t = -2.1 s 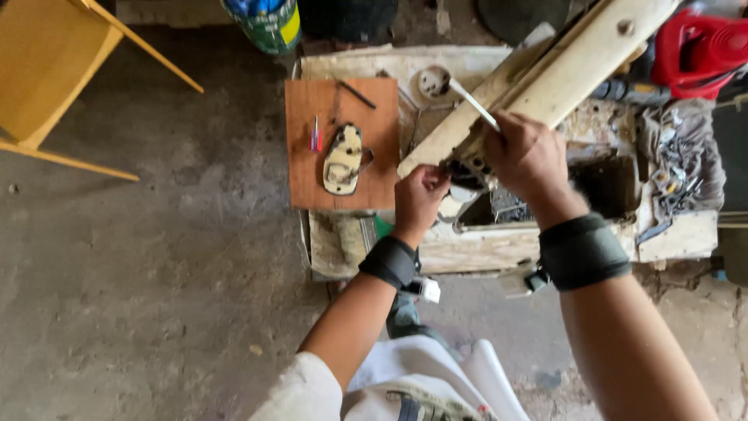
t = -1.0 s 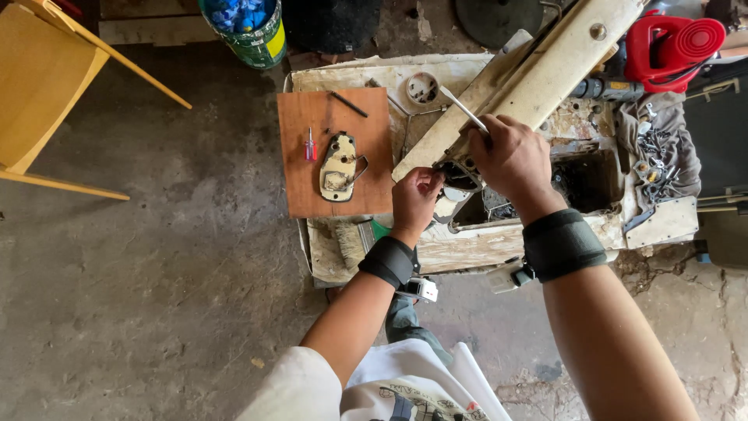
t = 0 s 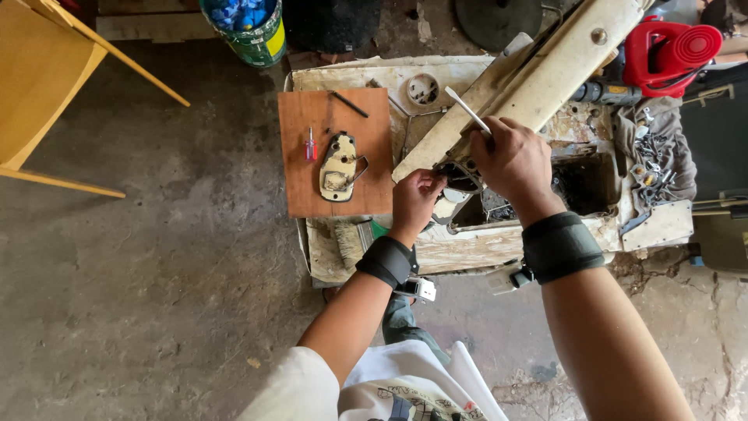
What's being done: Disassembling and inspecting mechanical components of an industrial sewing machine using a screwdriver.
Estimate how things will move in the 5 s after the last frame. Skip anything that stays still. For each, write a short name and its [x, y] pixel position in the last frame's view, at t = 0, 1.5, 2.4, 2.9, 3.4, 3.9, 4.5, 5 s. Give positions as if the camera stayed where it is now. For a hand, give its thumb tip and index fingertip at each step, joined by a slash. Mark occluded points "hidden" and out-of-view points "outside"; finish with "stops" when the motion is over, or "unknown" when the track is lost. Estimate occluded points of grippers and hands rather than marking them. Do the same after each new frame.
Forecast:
left hand: [445, 179]/[440, 178] [438, 177]/[433, 176] [439, 178]/[435, 174] [442, 178]/[436, 176] [441, 176]/[438, 175] [430, 176]/[427, 176] [419, 175]/[417, 175] [423, 175]/[420, 173]

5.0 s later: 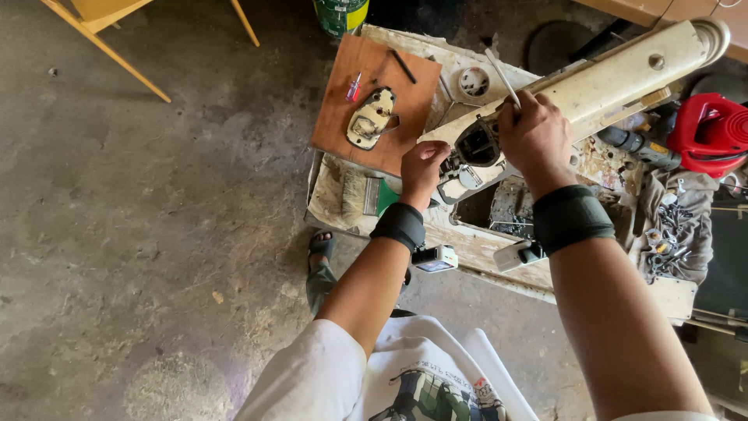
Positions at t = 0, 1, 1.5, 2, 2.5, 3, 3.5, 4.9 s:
left hand: [448, 148]/[446, 147] [455, 144]/[455, 143] [460, 142]/[458, 141] [462, 142]/[457, 143] [463, 143]/[457, 143] [463, 140]/[458, 140] [462, 141]/[458, 140] [459, 147]/[456, 144]

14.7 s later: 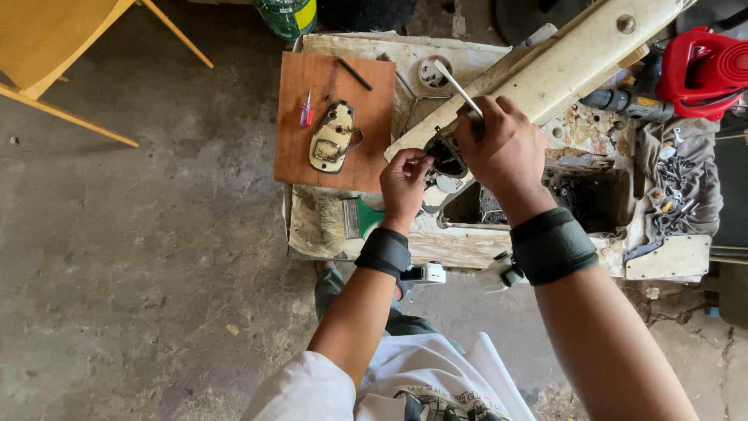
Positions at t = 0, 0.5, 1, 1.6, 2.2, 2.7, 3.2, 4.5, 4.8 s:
flathead screwdriver with long silver shaft: [466, 96] [466, 96] [468, 97] [466, 97] [466, 97] [468, 99] [467, 99] [418, 171] [428, 179]
left hand: [431, 158]/[425, 157] [431, 158]/[425, 157] [433, 158]/[426, 156] [432, 159]/[427, 156] [430, 154]/[427, 157] [432, 153]/[427, 157] [427, 159]/[422, 160] [402, 165]/[403, 169] [404, 165]/[406, 166]
right hand: [465, 119]/[470, 113] [464, 120]/[469, 112] [466, 121]/[470, 110] [465, 122]/[470, 112] [463, 121]/[469, 114] [467, 122]/[471, 115] [466, 121]/[472, 113] [401, 170]/[408, 167] [405, 171]/[410, 171]

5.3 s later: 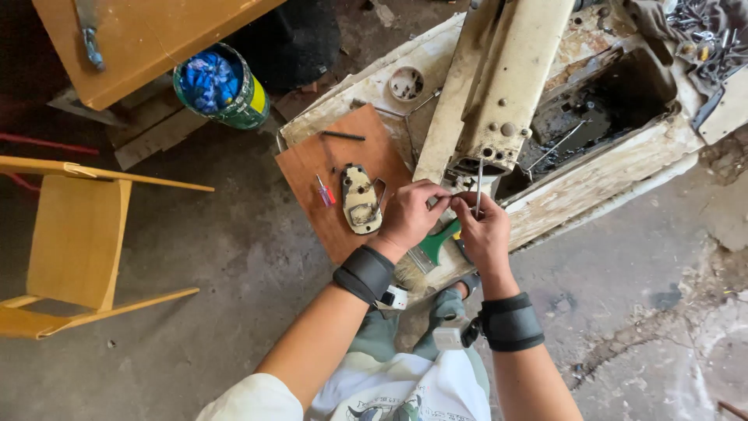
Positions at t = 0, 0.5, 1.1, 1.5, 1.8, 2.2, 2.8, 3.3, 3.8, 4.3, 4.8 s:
flathead screwdriver with long silver shaft: [479, 195] [475, 192] [477, 194] [470, 98] [471, 93] stops
left hand: [448, 198]/[446, 194] [449, 214]/[445, 209] [442, 208]/[442, 208] [447, 180]/[448, 181] [450, 170]/[449, 169] [452, 164]/[448, 163] stops
right hand: [457, 200]/[456, 200] [456, 203]/[455, 207] [480, 206]/[473, 187] [471, 117]/[480, 102] [467, 117]/[481, 106] [466, 114]/[482, 105] [469, 112]/[486, 101] [469, 116]/[486, 106] stops

